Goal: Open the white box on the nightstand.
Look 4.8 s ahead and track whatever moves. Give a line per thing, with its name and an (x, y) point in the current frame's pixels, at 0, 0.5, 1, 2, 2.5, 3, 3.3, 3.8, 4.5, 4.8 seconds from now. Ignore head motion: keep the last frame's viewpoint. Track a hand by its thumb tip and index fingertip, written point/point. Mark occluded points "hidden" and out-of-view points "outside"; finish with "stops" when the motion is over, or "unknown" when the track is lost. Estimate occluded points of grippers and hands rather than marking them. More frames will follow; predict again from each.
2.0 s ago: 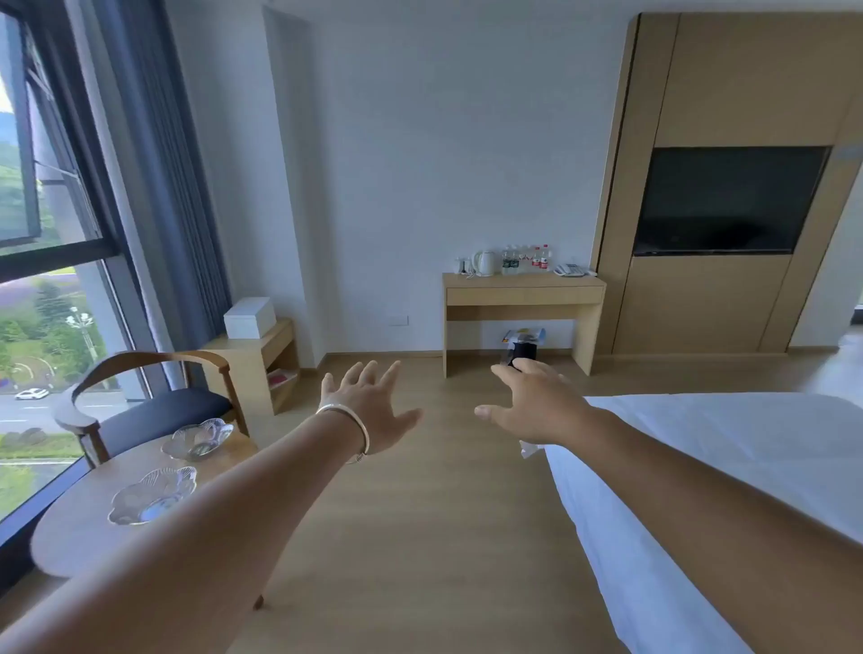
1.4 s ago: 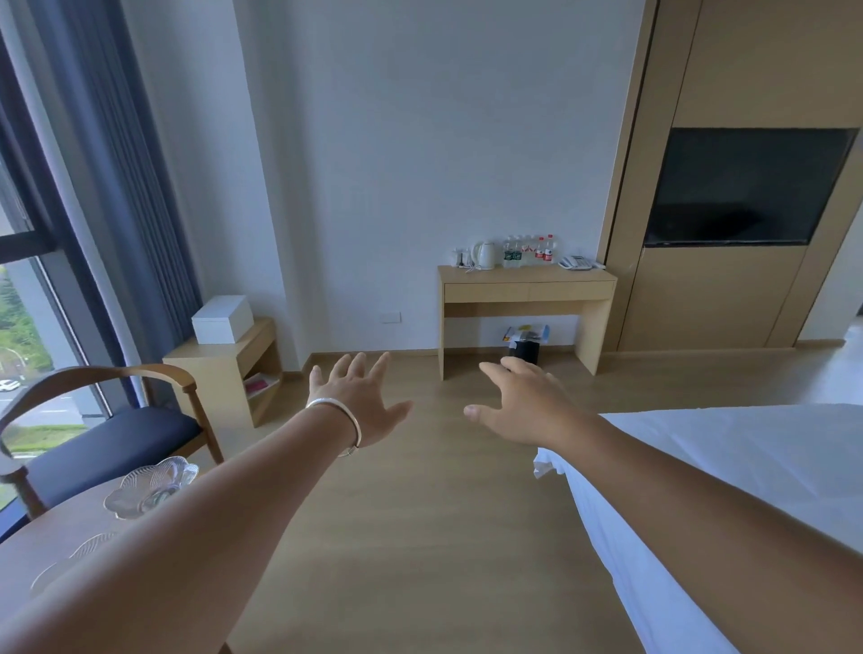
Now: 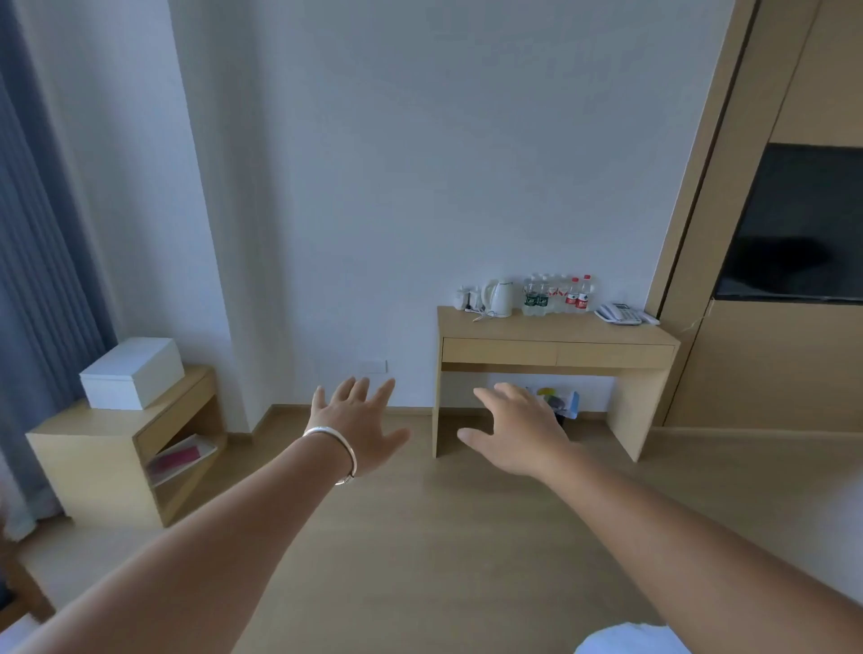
left hand: (406, 424)/(390, 370) (400, 358)/(388, 326) (428, 307)/(415, 287) (398, 270)/(389, 258) (334, 263)/(319, 253) (279, 270)/(258, 261) (232, 272)/(209, 264) (175, 279)/(148, 272) (113, 277)/(84, 271) (107, 292)/(78, 289)
right hand: (460, 425)/(478, 385) (435, 358)/(446, 335) (453, 305)/(459, 291) (412, 270)/(417, 262) (349, 263)/(347, 254) (294, 265)/(285, 257) (249, 267)/(237, 258) (191, 272)/(178, 263) (124, 273)/(110, 266) (118, 284)/(107, 280)

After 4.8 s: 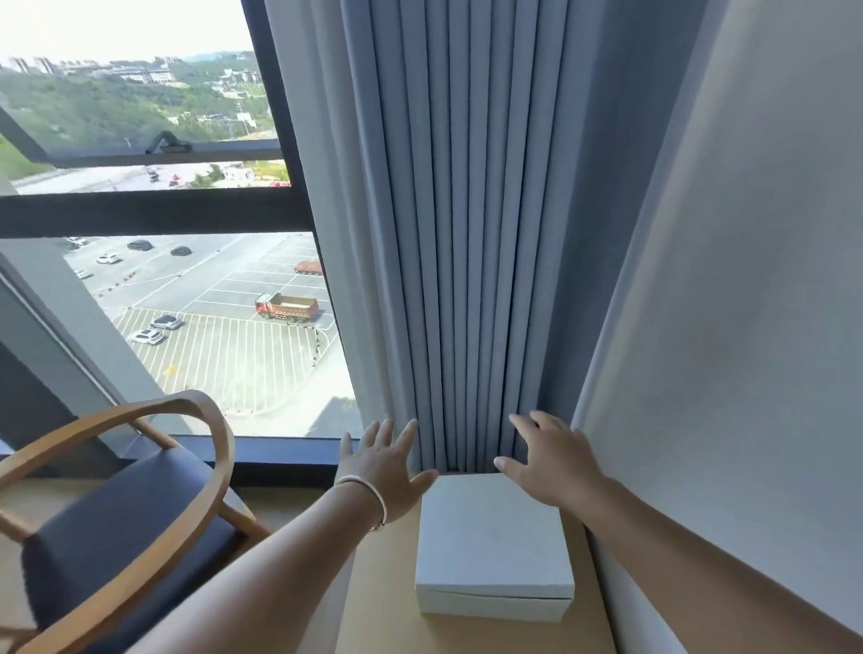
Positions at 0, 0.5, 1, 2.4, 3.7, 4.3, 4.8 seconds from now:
white box lid: (492, 533) (492, 533) (492, 533) (451, 489) (376, 576) (378, 575) (367, 581)
left hand: (434, 466)/(412, 412) (439, 474)/(424, 435) (445, 502)/(420, 475) (415, 479)/(371, 478) (368, 590)/(338, 623) (375, 590)/(332, 586) (408, 483)/(383, 446)
right hand: (496, 452)/(514, 408) (500, 477)/(519, 442) (514, 504)/(533, 479) (462, 467)/(494, 428) (361, 534)/(359, 488) (370, 546)/(366, 495) (440, 491)/(451, 437)

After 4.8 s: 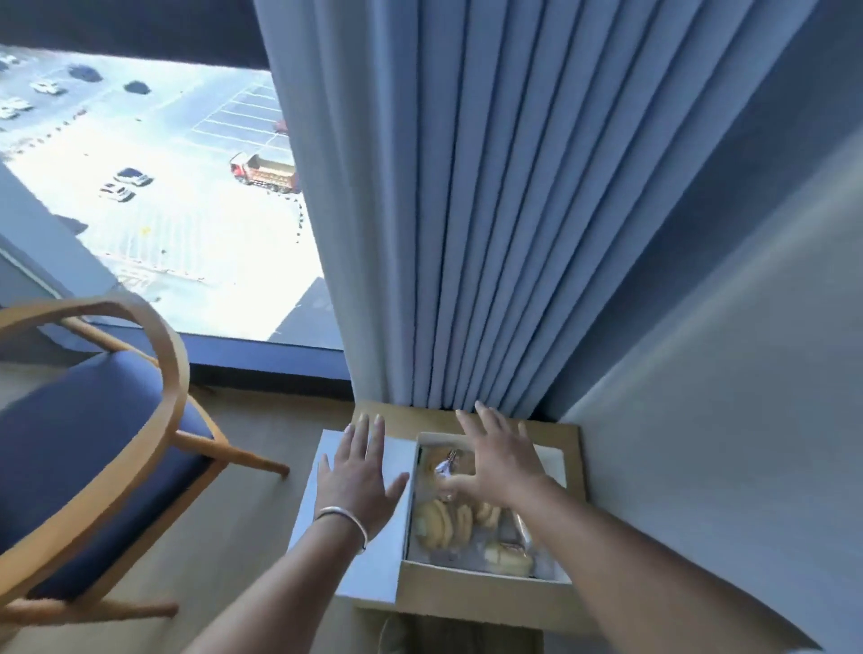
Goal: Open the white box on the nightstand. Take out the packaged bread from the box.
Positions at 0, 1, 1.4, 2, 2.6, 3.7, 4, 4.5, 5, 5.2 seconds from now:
packaged bread: (429, 525) (429, 525) (439, 515) (452, 467) (375, 381) outside outside hidden hidden hidden
packaged bread: (522, 529) (522, 529) (519, 510) (526, 480) (482, 380) outside outside hidden hidden hidden
left hand: (404, 466)/(373, 413) (462, 536)/(461, 487) (446, 537)/(468, 489) (448, 502)/(466, 446) (385, 416)/(386, 357) outside unknown
right hand: (444, 476)/(461, 404) (496, 538)/(523, 486) (508, 530)/(526, 485) (538, 508)/(539, 451) (499, 407)/(488, 353) outside outside unknown

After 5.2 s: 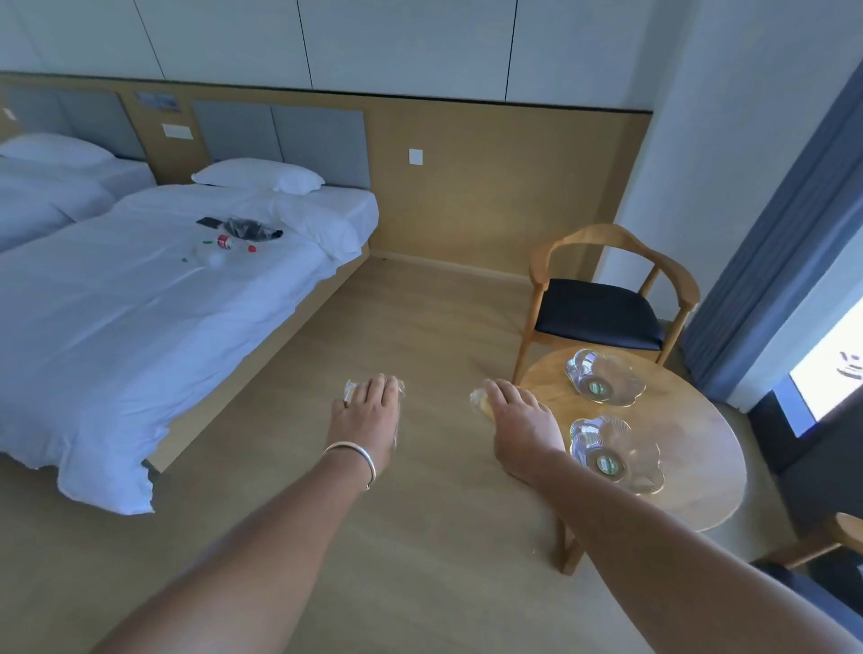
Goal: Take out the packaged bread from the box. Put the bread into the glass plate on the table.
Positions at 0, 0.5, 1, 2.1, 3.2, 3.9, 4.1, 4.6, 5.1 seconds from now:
packaged bread: (372, 395) (380, 304) (382, 239) (552, 199) (640, 279) (603, 341) (602, 344) (608, 311) (608, 311)
packaged bread: (485, 402) (456, 319) (446, 264) (589, 234) (639, 318) (593, 366) (591, 365) (600, 349) (600, 349)
left hand: (384, 429)/(389, 374) (386, 334)/(392, 295) (389, 265)/(393, 238) (541, 227)/(561, 204) (622, 313)/(656, 315) (582, 359)/(605, 368) (573, 361)/(605, 370) (613, 347)/(644, 349) (719, 277)/(767, 261)
right hand: (507, 429)/(489, 375) (472, 340)/(460, 304) (460, 281)/(453, 252) (590, 256)/(600, 231) (629, 339)/(660, 336) (581, 376)/(600, 374) (577, 376)/(602, 374) (611, 357)/(644, 367) (717, 298)/(766, 298)

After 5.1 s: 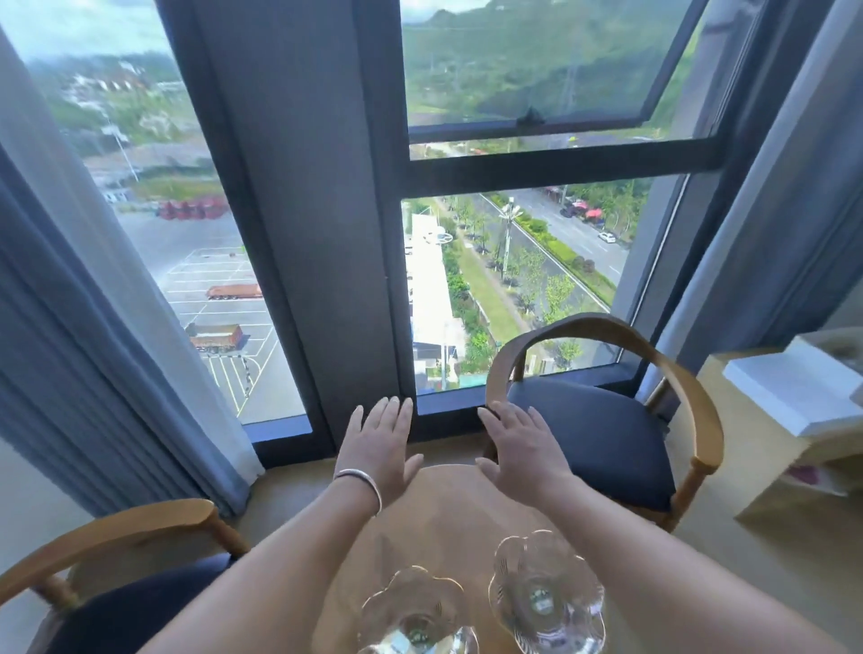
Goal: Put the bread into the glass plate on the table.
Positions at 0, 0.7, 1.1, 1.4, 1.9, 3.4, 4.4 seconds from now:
left hand: (423, 449)/(407, 394) (665, 474)/(662, 404) outside outside outside outside outside
right hand: (474, 453)/(479, 404) (730, 496)/(759, 441) outside outside outside outside outside

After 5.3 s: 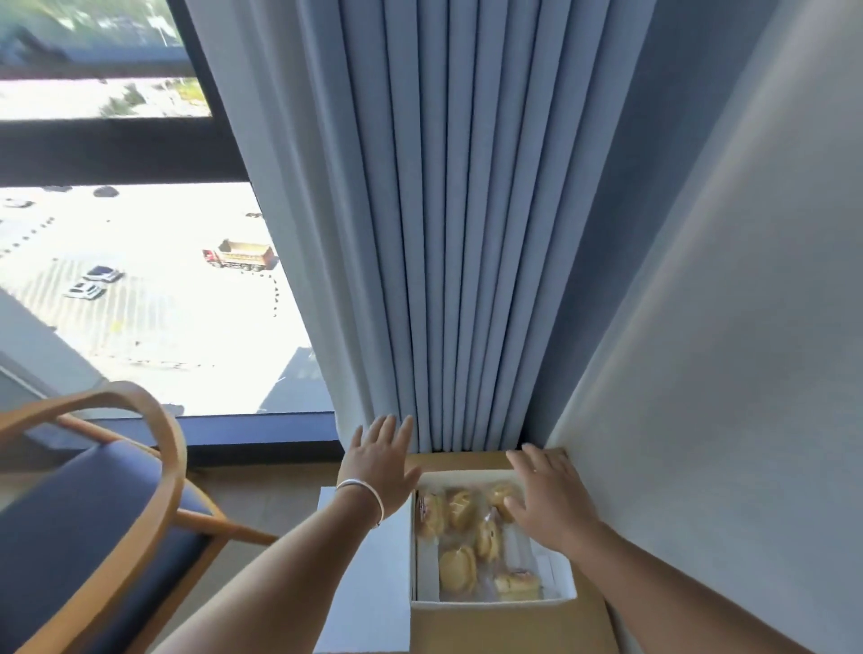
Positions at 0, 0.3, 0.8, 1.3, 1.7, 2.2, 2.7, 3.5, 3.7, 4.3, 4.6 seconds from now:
packaged bread: (431, 514) (431, 514) (431, 514) (435, 502) (435, 499) (414, 449) (358, 372) outside outside hidden hidden
packaged bread: (489, 538) (489, 538) (489, 538) (482, 539) (485, 532) (487, 484) (460, 401) outside outside hidden hidden
left hand: (422, 462)/(409, 410) (438, 478)/(422, 428) (457, 525)/(445, 478) (440, 521)/(445, 483) (440, 521)/(451, 480) (406, 482)/(425, 434) (347, 423)/(370, 364) outside outside unknown
right hand: (505, 490)/(510, 445) (512, 490)/(515, 445) (501, 525)/(500, 488) (487, 555)/(468, 515) (494, 550)/(475, 523) (492, 492)/(478, 456) (461, 416)/(454, 372) outside outside unknown

